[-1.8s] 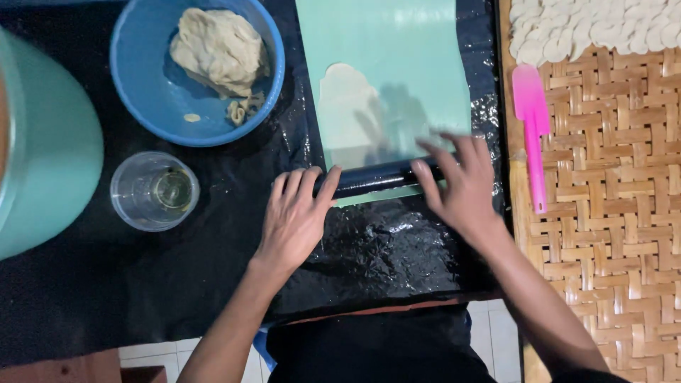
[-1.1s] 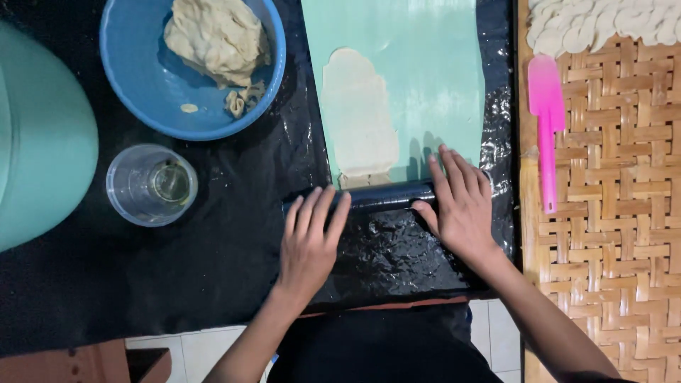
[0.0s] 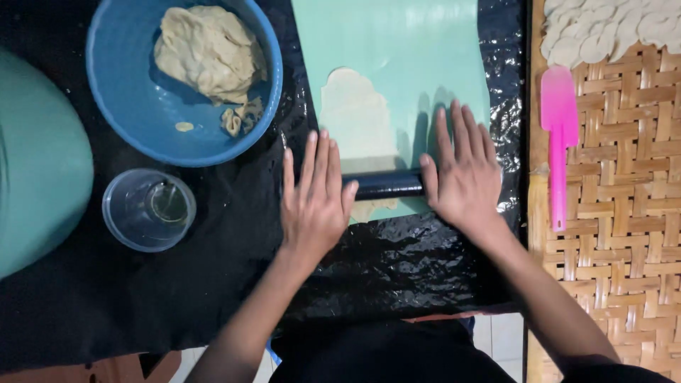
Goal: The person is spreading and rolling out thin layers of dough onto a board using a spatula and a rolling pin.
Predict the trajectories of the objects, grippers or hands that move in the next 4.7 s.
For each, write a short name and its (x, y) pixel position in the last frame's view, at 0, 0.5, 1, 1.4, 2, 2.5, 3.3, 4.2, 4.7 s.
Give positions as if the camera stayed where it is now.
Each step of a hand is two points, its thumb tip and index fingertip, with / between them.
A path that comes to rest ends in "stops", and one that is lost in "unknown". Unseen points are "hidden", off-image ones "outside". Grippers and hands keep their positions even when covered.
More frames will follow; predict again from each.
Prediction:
black rolling pin: (389, 184) (394, 218) (404, 228) (395, 237) (370, 181) (375, 194) (367, 167) (377, 198) (371, 162)
mint green plastic sheet: (396, 96) (384, 123) (389, 124) (382, 113) (386, 124) (393, 90) stops
flattened dough layer: (359, 138) (357, 169) (359, 173) (351, 165) (350, 167) (353, 137) stops
left hand: (357, 183)/(331, 142) (337, 243)/(347, 210) (339, 242)/(351, 212) (337, 248)/(345, 218) (311, 208)/(308, 169) (324, 225)/(322, 189) (329, 162)/(298, 121) (339, 226)/(326, 193) (329, 154)/(305, 118)
right hand: (425, 156)/(445, 109) (423, 224)/(446, 186) (458, 236)/(455, 205) (464, 199)/(501, 180) (421, 249)/(421, 236) (412, 183)/(427, 155) (391, 111)/(401, 64) (397, 192)/(408, 152) (388, 116)/(391, 73)

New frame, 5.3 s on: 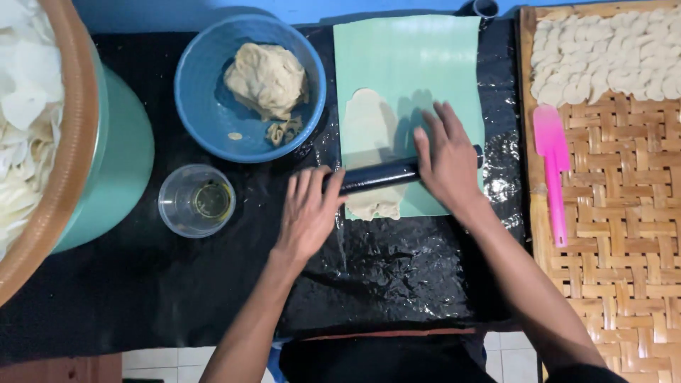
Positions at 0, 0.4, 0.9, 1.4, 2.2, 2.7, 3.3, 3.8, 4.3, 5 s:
black rolling pin: (392, 172) (393, 179) (390, 146) (402, 145) (402, 202) (404, 230) (409, 255) (409, 275) (417, 265) (419, 263)
small dough scrap: hidden hidden hidden hidden hidden hidden hidden (414, 276) (425, 248) (420, 204)
small dough scrap: hidden hidden hidden hidden hidden hidden hidden (379, 276) (387, 264) (384, 256)
left hand: (345, 200)/(338, 170) (349, 207)/(347, 179) (358, 140)/(336, 107) (357, 171)/(358, 136) (367, 205)/(349, 166) (359, 253)/(353, 218) (364, 295)/(354, 261) (352, 288)/(351, 281) (362, 278)/(362, 270) (365, 274)/(364, 268)
right hand: (418, 131)/(427, 112) (403, 187)/(413, 150) (399, 106)/(406, 72) (422, 77)/(426, 71) (427, 180)/(447, 144) (427, 233)/(451, 197) (440, 277)/(447, 246) (422, 271)/(422, 255) (435, 264)/(424, 244) (391, 271)/(390, 252)

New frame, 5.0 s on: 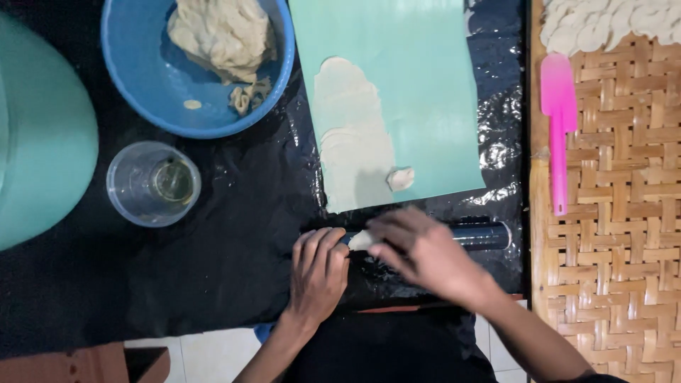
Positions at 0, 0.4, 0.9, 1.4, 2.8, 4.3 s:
black rolling pin: (404, 238) (405, 240) (403, 236) (398, 218) (402, 172) (401, 206)
small dough scrap: (362, 240) (402, 202) (402, 194) (402, 194) (402, 194) hidden
left hand: (346, 252)/(344, 246) (349, 254)/(345, 247) (358, 253)/(358, 225) (361, 232)/(371, 204) (375, 192)/(374, 154) (372, 225)/(363, 191)
right hand: (374, 250)/(372, 229) (403, 213)/(398, 201) (455, 170)/(474, 140) (469, 190)/(488, 165) (454, 123)/(460, 95) (426, 218)/(447, 174)

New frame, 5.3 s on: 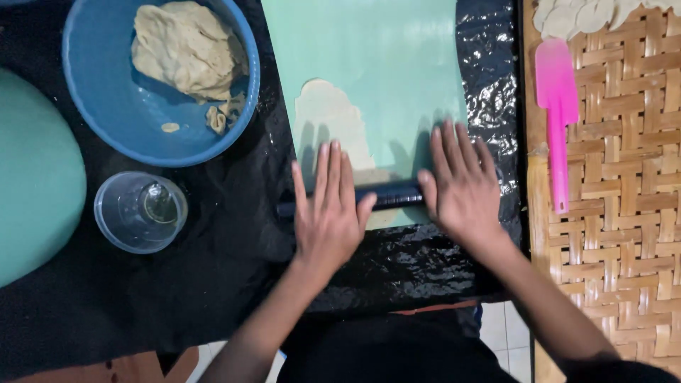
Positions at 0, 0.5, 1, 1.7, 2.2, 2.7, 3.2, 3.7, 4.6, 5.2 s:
black rolling pin: (387, 197) (389, 192) (388, 170) (388, 142) (385, 175) (386, 203) (390, 222) (391, 257) (398, 240) (392, 169)
left hand: (374, 197)/(341, 152) (378, 185)/(339, 133) (374, 144)/(340, 91) (366, 169)/(360, 130) (376, 170)/(342, 121) (373, 208)/(346, 160) (369, 250)/(356, 209) (354, 296)/(351, 269) (354, 262)/(344, 237) (368, 158)/(343, 111)
right hand: (423, 170)/(440, 128) (424, 159)/(437, 118) (405, 143)/(420, 98) (427, 60)/(430, 46) (397, 130)/(426, 74) (402, 187)/(431, 139) (409, 229)/(439, 187) (412, 290)/(432, 255) (420, 243)/(428, 220) (403, 143)/(412, 99)

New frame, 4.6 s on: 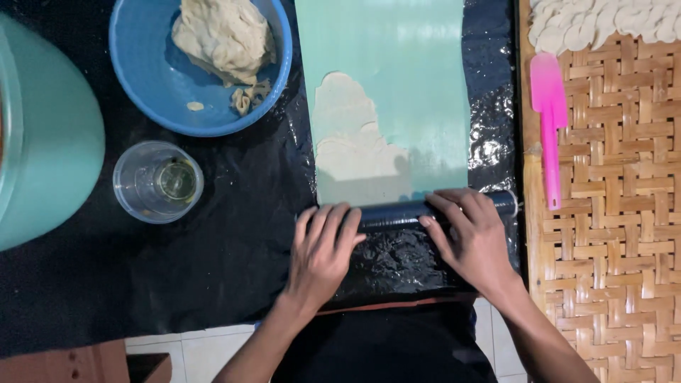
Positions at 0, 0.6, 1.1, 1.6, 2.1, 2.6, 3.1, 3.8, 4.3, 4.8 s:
black rolling pin: (404, 214) (398, 156) (398, 172) (397, 126) (402, 91) (388, 146) (378, 193) (379, 204) (378, 140) (376, 138)
left hand: (361, 235)/(354, 209) (377, 140)/(357, 96) (381, 172)/(358, 127) (391, 68)/(361, 16) (388, 91)/(381, 69) (365, 169)/(357, 134) (369, 203)/(344, 159) (365, 221)/(345, 179) (367, 80)/(343, 28) (354, 80)/(349, 60)
right hand: (425, 218)/(433, 196) (410, 128)/(420, 90) (406, 172)/(423, 129) (405, 97)/(419, 59) (438, 13)/outside (441, 108)/(445, 94) (409, 188)/(422, 148) (411, 216)/(428, 176) (418, 75)/(438, 39) (534, 115)/(567, 99)

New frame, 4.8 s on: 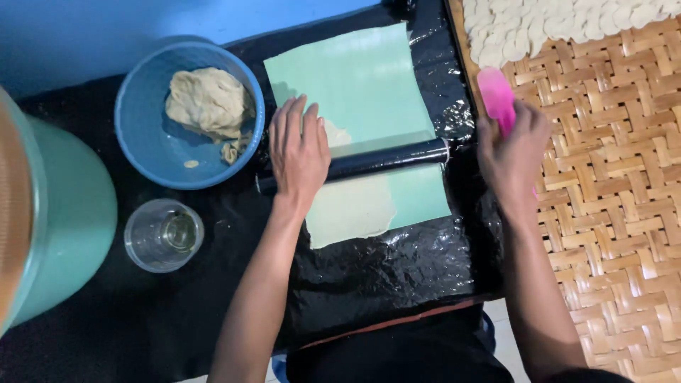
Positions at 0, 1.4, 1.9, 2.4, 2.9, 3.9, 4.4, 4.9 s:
pink spatula: (509, 126) (333, 233) (324, 243) (327, 249) (321, 275) (272, 258) (194, 186) (175, 138)
thin dough strip: hidden hidden hidden (374, 240) (370, 249) (392, 200) stops
left hand: (320, 121)/(313, 106) (345, 230)/(343, 224) (352, 240)/(340, 235) (353, 246)/(341, 243) (339, 265)/(324, 273) (282, 248)/(274, 254) (195, 174)/(190, 186) (187, 116)/(189, 121)
right hand: (488, 123)/(513, 104) (405, 240)/(411, 223) (403, 231)/(409, 223) (403, 230)/(408, 221) (401, 235)/(398, 225) (396, 202)/(396, 198) (301, 145)/(310, 127) (247, 143)/(269, 100)

